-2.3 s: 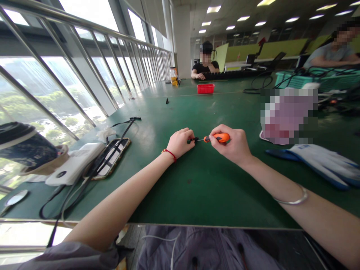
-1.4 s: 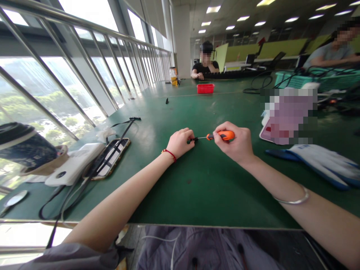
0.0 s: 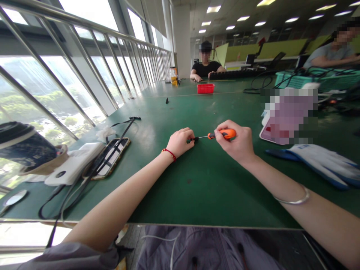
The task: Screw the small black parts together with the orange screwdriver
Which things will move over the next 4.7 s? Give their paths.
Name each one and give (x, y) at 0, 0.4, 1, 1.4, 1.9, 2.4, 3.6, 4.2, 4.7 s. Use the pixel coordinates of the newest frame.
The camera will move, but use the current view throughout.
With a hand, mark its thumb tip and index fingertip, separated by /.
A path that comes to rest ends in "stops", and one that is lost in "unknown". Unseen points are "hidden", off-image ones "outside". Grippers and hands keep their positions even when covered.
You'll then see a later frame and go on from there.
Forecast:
orange screwdriver: (221, 135) (220, 131) (219, 126) (219, 127) (218, 132) (219, 134) (218, 134) (216, 130) (218, 135)
right hand: (216, 132)/(219, 136) (218, 133)/(218, 125) (217, 128)/(220, 119) (218, 129)/(219, 119) (215, 130)/(215, 125) (215, 129)/(217, 129) (214, 130)/(216, 129) (215, 131)/(215, 122) (214, 131)/(216, 125)

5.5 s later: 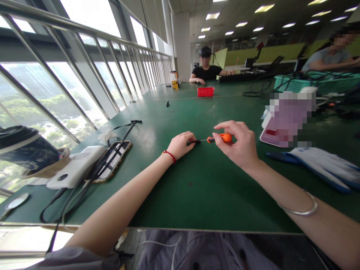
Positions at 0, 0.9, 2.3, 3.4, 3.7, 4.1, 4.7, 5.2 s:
right hand: (214, 135)/(215, 132) (215, 135)/(216, 124) (215, 135)/(215, 132) (213, 141)/(211, 145) (213, 141)/(211, 145) (213, 141)/(210, 134) (209, 141)/(209, 138) (210, 140)/(210, 130)

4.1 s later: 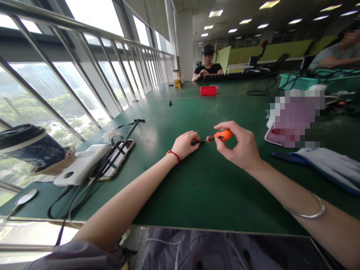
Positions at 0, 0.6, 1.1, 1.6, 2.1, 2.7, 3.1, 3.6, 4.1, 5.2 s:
orange screwdriver: (218, 137) (219, 142) (217, 138) (216, 133) (218, 141) (215, 134) (215, 133) (218, 140) (218, 140) (224, 126)
right hand: (218, 140)/(215, 133) (214, 140)/(214, 137) (215, 139)/(215, 129) (217, 139)/(214, 127) (215, 140)/(212, 133) (218, 139)/(214, 128) (218, 139)/(214, 127) (216, 139)/(215, 135) (217, 138)/(215, 134) (220, 133)/(217, 129)

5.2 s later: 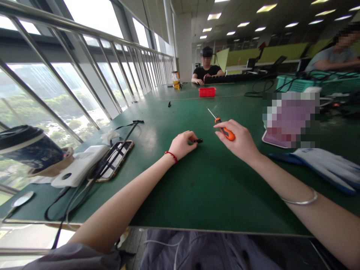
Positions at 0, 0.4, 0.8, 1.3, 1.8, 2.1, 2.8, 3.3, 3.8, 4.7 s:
orange screwdriver: (222, 127) (212, 136) (212, 138) (212, 138) (210, 139) (210, 139) (213, 134) (218, 130) (214, 133) (211, 136)
small black plastic body: (197, 141) (202, 142) (204, 144) (202, 145) (201, 144) (201, 144) (205, 145) stops
small thin black piece: hidden (206, 142) (208, 143) (209, 143) (209, 144) (209, 144) (209, 139) (211, 134) (208, 137) (209, 138)
left hand: (196, 144)/(197, 143) (201, 146)/(202, 143) (203, 147)/(204, 146) (202, 147)/(203, 146) (202, 145)/(203, 145) (201, 145)/(202, 144) (206, 139)/(204, 140) (206, 151)/(207, 152) (205, 148)/(204, 150) (207, 138)/(208, 140)
right hand: (218, 134)/(215, 130) (210, 145)/(208, 141) (211, 146)/(209, 143) (211, 146)/(208, 143) (209, 147)/(207, 144) (209, 148)/(207, 145) (211, 141)/(208, 140) (214, 137)/(213, 136) (211, 139)/(210, 139) (207, 141)/(206, 139)

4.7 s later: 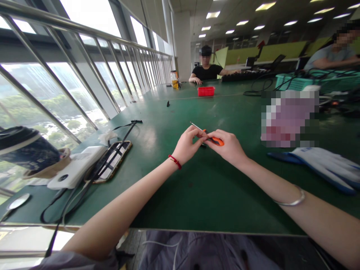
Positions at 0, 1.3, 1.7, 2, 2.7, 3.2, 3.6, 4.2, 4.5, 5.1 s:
orange screwdriver: (209, 136) (210, 135) (210, 135) (211, 135) (211, 135) (210, 135) (211, 136) (213, 133) (212, 132) (229, 125)
left hand: (205, 138)/(206, 140) (205, 138)/(208, 139) (203, 139)/(211, 139) (203, 139)/(210, 138) (204, 139)/(209, 138) (205, 138)/(209, 137) (205, 137)/(206, 137) (204, 139)/(206, 134) (203, 140)/(203, 137) (201, 148)/(201, 147)
right hand: (205, 142)/(204, 139) (206, 141)/(205, 138) (207, 140)/(206, 138) (207, 139)/(206, 138) (207, 140)/(206, 138) (205, 141)/(206, 139) (206, 139)/(205, 140) (208, 138)/(209, 136) (208, 139)/(208, 136) (225, 130)/(224, 129)

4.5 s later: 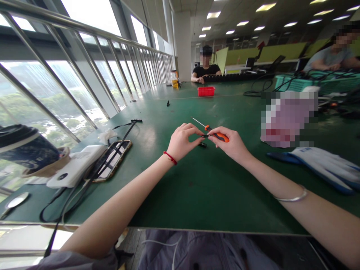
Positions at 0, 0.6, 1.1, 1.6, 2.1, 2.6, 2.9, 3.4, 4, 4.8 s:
orange screwdriver: (213, 132) (229, 125) (225, 129) (224, 131) (222, 131) (223, 132) (222, 132) (233, 122) (226, 132) (228, 137)
small black plastic body: (203, 145) (203, 146) (171, 126) (148, 134) (148, 134) (148, 134) (148, 134) (186, 139) (202, 145) (202, 146)
left hand: (204, 139)/(203, 136) (201, 148)/(201, 147) (172, 130)/(171, 129) (148, 131)/(146, 132) (147, 133)/(145, 133) (147, 134)/(145, 133) (148, 133)/(146, 133) (185, 140)/(188, 138) (202, 148)/(206, 146) (202, 148)/(206, 146)
right hand: (209, 138)/(208, 136) (226, 129)/(224, 129) (222, 133)/(220, 134) (222, 134)/(219, 135) (221, 135)/(219, 136) (221, 135)/(218, 136) (221, 136)/(218, 136) (228, 122)/(226, 124) (220, 130)/(224, 132) (217, 132)/(223, 137)

